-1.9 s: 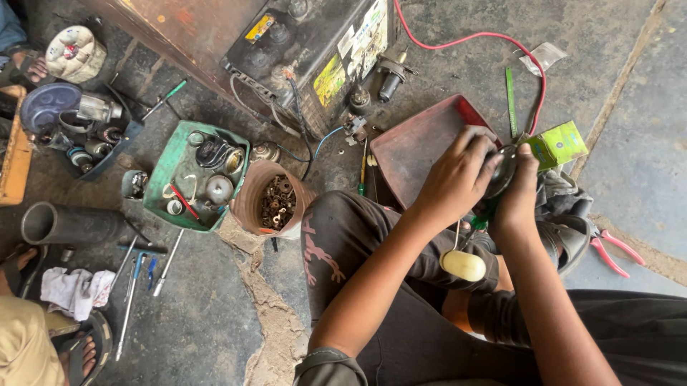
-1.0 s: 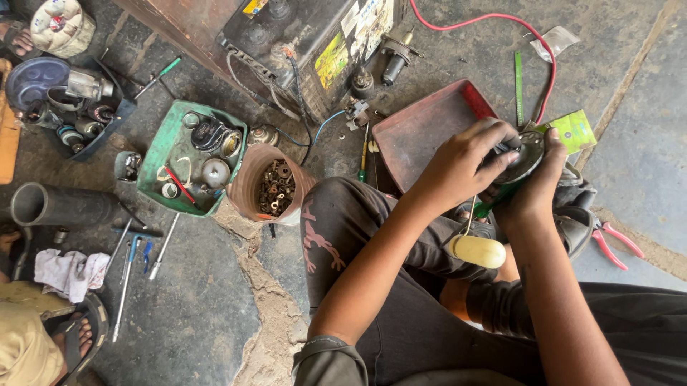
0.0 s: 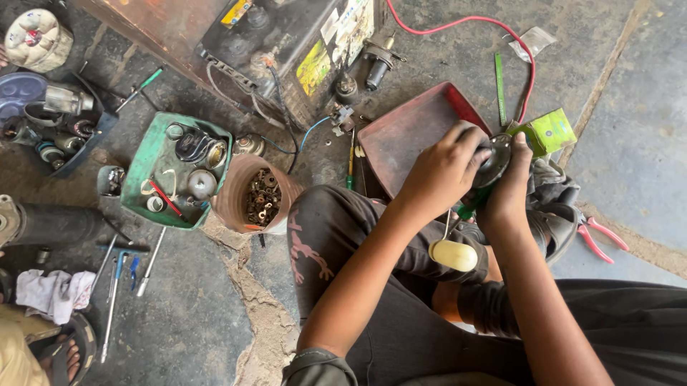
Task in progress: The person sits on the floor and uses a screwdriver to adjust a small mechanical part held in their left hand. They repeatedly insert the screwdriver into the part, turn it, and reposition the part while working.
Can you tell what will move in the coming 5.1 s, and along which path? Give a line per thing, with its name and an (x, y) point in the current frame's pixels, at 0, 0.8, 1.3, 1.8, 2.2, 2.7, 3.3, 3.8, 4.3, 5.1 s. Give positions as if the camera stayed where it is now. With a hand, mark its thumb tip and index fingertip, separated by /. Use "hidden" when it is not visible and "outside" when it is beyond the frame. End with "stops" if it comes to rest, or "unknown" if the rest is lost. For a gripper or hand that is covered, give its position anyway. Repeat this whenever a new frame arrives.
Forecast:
round metal fuel sender with wire arm and cream float: (491, 162) (495, 158) (489, 162) (488, 161) (470, 165) (463, 153) (411, 150) (403, 156) (376, 171) hidden
large green-handled screwdriver: (468, 207) (470, 204) (462, 209) (461, 204) (474, 191) (493, 173) (520, 147) (496, 127) (507, 120) (532, 138)
left hand: (488, 153)/(481, 143) (487, 153)/(484, 139) (486, 155)/(486, 141) (483, 156)/(482, 142) (473, 150)/(467, 146) (426, 134)/(459, 134) (404, 133)/(420, 135) (405, 145)/(427, 156) (386, 121)/(400, 120) (373, 109)/(391, 108)
right hand: (529, 136)/(493, 137) (527, 136)/(491, 143) (526, 141)/(488, 143) (525, 147)/(482, 147) (492, 141)/(471, 154) (506, 127)/(495, 128) (520, 131)/(560, 110) (498, 117)/(552, 91) (484, 134)/(538, 83) (531, 129)/(563, 103)

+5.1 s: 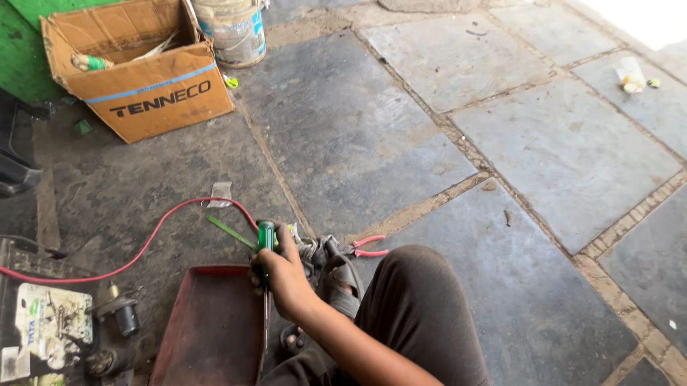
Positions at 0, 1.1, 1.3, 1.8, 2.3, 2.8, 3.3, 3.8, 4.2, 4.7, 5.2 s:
round metal fuel sender with wire arm and cream float: hidden outside outside (186, 367) (213, 347) (218, 347) (216, 349) (216, 350) (221, 350) (186, 372) (208, 358)
large green-handled screwdriver: (265, 257) (223, 313) (221, 327) (242, 293) (248, 269) (230, 301) (228, 303) (212, 319) (214, 325) (198, 327) (211, 321)
left hand: (144, 355)/(164, 332) outside/(132, 367) outside/(126, 370) (153, 369)/(166, 334) (175, 350)/(196, 312) (174, 351)/(202, 308) (167, 353)/(203, 307) (171, 353)/(203, 311) (173, 355)/(212, 317) (137, 373)/(176, 336) (158, 367)/(188, 325)
right hand: (257, 256)/(258, 225) (204, 333)/(215, 327) (200, 341)/(209, 340) (229, 285)/(238, 265) (254, 252)/(260, 222) (229, 292)/(231, 253) (226, 288)/(229, 253) (219, 305)/(201, 275) (217, 315)/(202, 283) (220, 346)/(172, 279) (229, 320)/(192, 287)

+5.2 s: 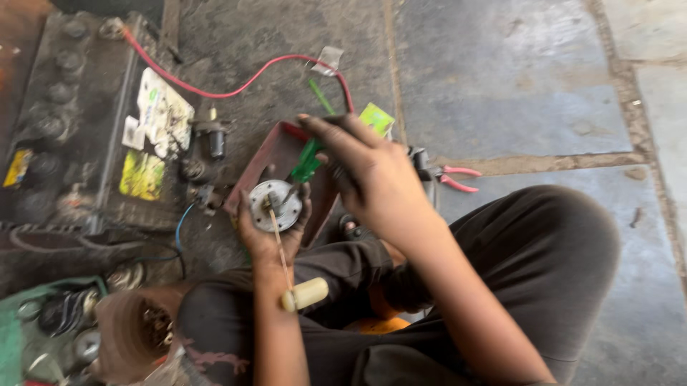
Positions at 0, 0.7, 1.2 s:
right hand: (320, 174)/(302, 123) (312, 164)/(312, 118) (288, 184)/(303, 109)

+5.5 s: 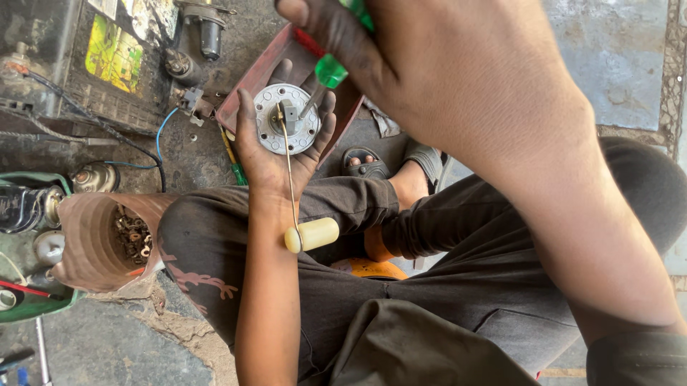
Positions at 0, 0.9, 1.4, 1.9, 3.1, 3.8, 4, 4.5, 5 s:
large green-handled screwdriver: (332, 70) (326, 65) (325, 71) (330, 74) hidden (325, 110) (327, 113) (329, 107) (323, 115)
right hand: (336, 24)/outside (344, 45)/(361, 23) (358, 56)/(360, 26) (338, 54)/(370, 33) (306, 126)/(309, 102) (309, 123)/(301, 100) (308, 121)/(302, 98) (317, 115)/(300, 98) (316, 126)/(303, 104)

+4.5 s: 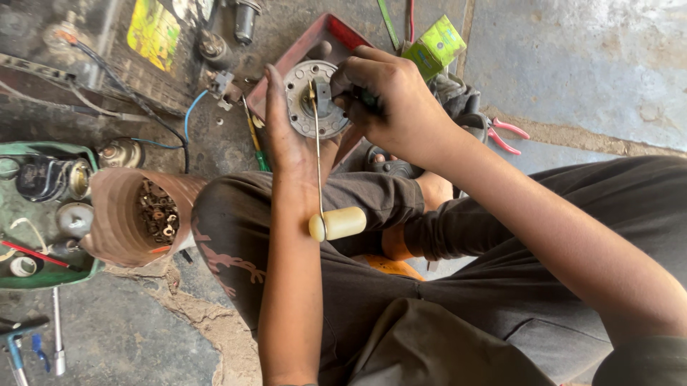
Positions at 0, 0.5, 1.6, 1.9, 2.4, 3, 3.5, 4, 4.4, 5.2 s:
round metal fuel sender with wire arm and cream float: (316, 100) (315, 107) (312, 93) (311, 93) (312, 97) (302, 95) (340, 108) (351, 117) (351, 118) (338, 120)
large green-handled screwdriver: (368, 101) (359, 109) (344, 80) (351, 76) (357, 77) (407, 116) (436, 63) (437, 61) (428, 63) (478, 23)
left hand: (264, 71)/(315, 52) (268, 79)/(316, 62) (268, 69)/(310, 56) (268, 72)/(311, 56) (264, 77)/(307, 60) (249, 77)/(300, 55) (290, 76)/(347, 69) (317, 88)/(363, 84) (308, 86)/(356, 82) (286, 82)/(334, 81)
right hand: (354, 108)/(341, 89) (350, 119)/(340, 95) (334, 95)/(326, 85) (332, 101)/(325, 79) (337, 89)/(336, 78) (368, 54)/(367, 40) outside outside outside outside

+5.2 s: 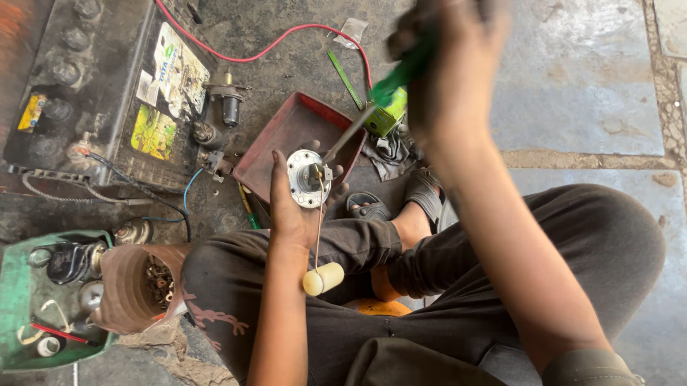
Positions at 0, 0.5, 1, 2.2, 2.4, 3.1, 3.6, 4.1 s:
round metal fuel sender with wire arm and cream float: (309, 178) (297, 177) (296, 177) (276, 176) (258, 174) (265, 184) (285, 192) (289, 195)
large green-handled screwdriver: (386, 91) (336, 117) (328, 124) (301, 133) (307, 170) (328, 197) (349, 203) (353, 213)
left hand: (258, 155)/(302, 146) (258, 155)/(299, 144) (255, 155)/(297, 144) (238, 156)/(273, 141) (228, 157)/(257, 137) (241, 159)/(263, 155) (272, 169)/(285, 165) (277, 171)/(290, 169)
right hand: outside (357, 52)/(345, 30) (346, 64)/(330, 43) (307, 121)/(286, 97) (319, 177)/(312, 155) (360, 217)/(318, 200) (371, 229)/(338, 202) (356, 214)/(344, 206)

